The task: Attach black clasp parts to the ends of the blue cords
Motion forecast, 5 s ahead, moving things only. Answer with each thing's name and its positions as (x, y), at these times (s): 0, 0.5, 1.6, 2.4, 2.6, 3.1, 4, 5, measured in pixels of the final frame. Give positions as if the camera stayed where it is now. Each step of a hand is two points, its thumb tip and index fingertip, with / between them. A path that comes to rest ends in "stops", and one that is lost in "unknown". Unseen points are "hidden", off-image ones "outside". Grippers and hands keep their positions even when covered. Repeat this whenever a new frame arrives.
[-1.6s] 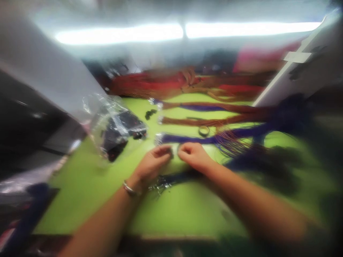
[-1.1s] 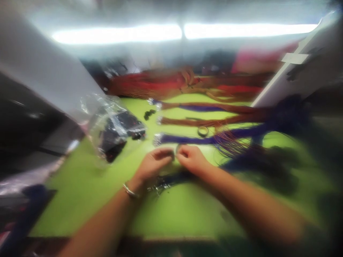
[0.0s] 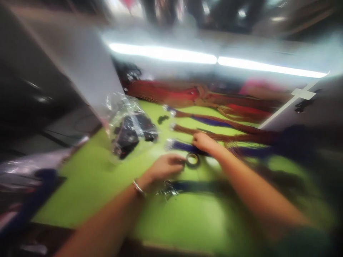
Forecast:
left hand: (184, 167)/(186, 161) (184, 164)/(185, 156) (186, 165)/(186, 156) (185, 163)/(183, 155) (185, 164)/(183, 156) (187, 165)/(187, 157) (182, 159)/(180, 152) (183, 160)/(182, 152)
right hand: (195, 143)/(195, 145) (187, 151)/(184, 154) (193, 163)/(193, 168) (192, 160)/(190, 163) (192, 161)/(191, 164) (191, 163)/(190, 166) (196, 130)/(196, 132) (191, 156)/(190, 159)

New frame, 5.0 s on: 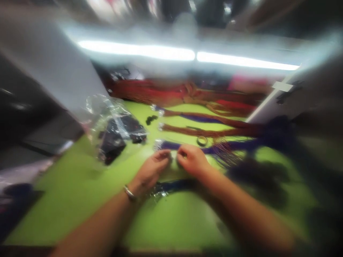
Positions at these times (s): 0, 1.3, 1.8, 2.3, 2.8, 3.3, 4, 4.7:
small black clasp part: (169, 157) (173, 160) (174, 161) (174, 159) (159, 148) (156, 148) (122, 139) hidden
thin blue cord: hidden hidden hidden hidden (188, 144) (204, 151) hidden hidden
left hand: (171, 160)/(170, 152) (174, 162)/(175, 155) (174, 164)/(176, 156) (173, 162)/(175, 154) (161, 149)/(161, 143) (154, 147)/(154, 145) (122, 136)/(123, 138) (136, 145)/(142, 137)
right hand: (179, 155)/(178, 158) (177, 158)/(178, 162) (178, 160)/(179, 164) (179, 158)/(180, 162) (213, 148)/(210, 146) (254, 162)/(244, 156) (158, 185)/(160, 185) (170, 168)/(171, 171)

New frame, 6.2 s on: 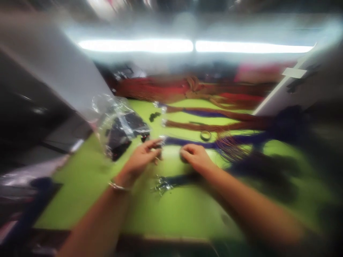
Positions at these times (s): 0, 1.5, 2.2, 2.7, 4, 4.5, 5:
small black clasp part: (159, 147) (173, 153) (176, 155) (174, 153) (173, 152) (173, 152) (176, 154)
left hand: (162, 150)/(163, 140) (174, 156)/(174, 149) (176, 160)/(178, 152) (175, 158)/(176, 151) (174, 156)/(175, 148) (174, 156)/(174, 148) (177, 158)/(178, 150)
right hand: (182, 152)/(183, 157) (181, 154)/(182, 159) (180, 157)/(182, 162) (177, 134)/(176, 136) (183, 153)/(183, 157) (183, 154)/(184, 158) (183, 156)/(183, 160)

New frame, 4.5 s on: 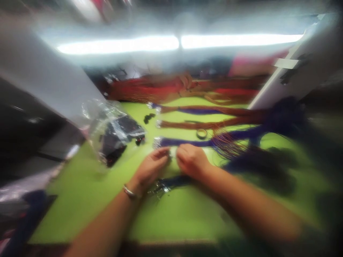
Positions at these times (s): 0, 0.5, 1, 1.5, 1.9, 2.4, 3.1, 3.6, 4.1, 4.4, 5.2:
thin blue cord: (176, 152) (176, 153) (176, 153) (175, 154) (176, 156) (178, 161) (181, 169) (182, 170) hidden hidden hidden
right hand: (179, 155)/(180, 158) (179, 157)/(179, 161) (179, 156)/(180, 159) (177, 159)/(179, 162) (177, 158)/(178, 162) (180, 155)/(179, 158) (178, 123)/(179, 125) (184, 116)/(182, 118) (178, 152)/(175, 156) (180, 152)/(179, 156) (178, 155)/(178, 159)

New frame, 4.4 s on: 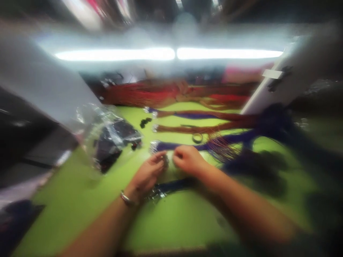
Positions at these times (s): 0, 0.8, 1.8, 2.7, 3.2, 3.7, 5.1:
small black clasp part: (165, 160) (169, 162) (170, 162) (170, 162) (167, 158) (152, 152) hidden
thin blue cord: hidden hidden hidden hidden (204, 147) (195, 147) hidden
left hand: (166, 162)/(166, 153) (169, 165)/(169, 156) (170, 165)/(170, 158) (171, 165)/(173, 157) (166, 160)/(168, 156) (152, 152)/(153, 149) unknown
right hand: (176, 157)/(175, 161) (175, 159)/(174, 164) (176, 159)/(175, 163) (175, 160)/(175, 164) (245, 136)/(240, 136) (228, 154)/(221, 150) (163, 179)/(165, 183)

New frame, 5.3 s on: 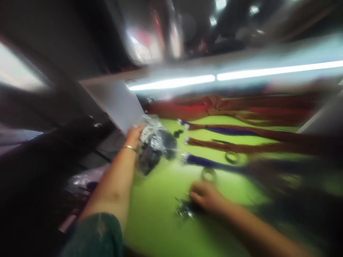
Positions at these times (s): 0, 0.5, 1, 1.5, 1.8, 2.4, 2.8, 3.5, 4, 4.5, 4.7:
clear plastic bag of black parts: (153, 143) (146, 138) (138, 133) stops
small black clasp part: hidden hidden hidden hidden (187, 165) (196, 177) (198, 178) (197, 179) (199, 182) stops
thin blue cord: (190, 193) (191, 197) (195, 189) (205, 181) (207, 178) (203, 179) (204, 180) (204, 180) (202, 182) hidden hidden
right hand: (192, 195)/(193, 199) (193, 195)/(195, 200) (198, 194)/(198, 196) (206, 185)/(207, 187) (207, 181)/(209, 186) (205, 181)/(210, 188) (206, 184)/(212, 191) (205, 182)/(210, 189) (204, 183)/(208, 191) (195, 163)/(196, 164) (196, 161)/(196, 164)

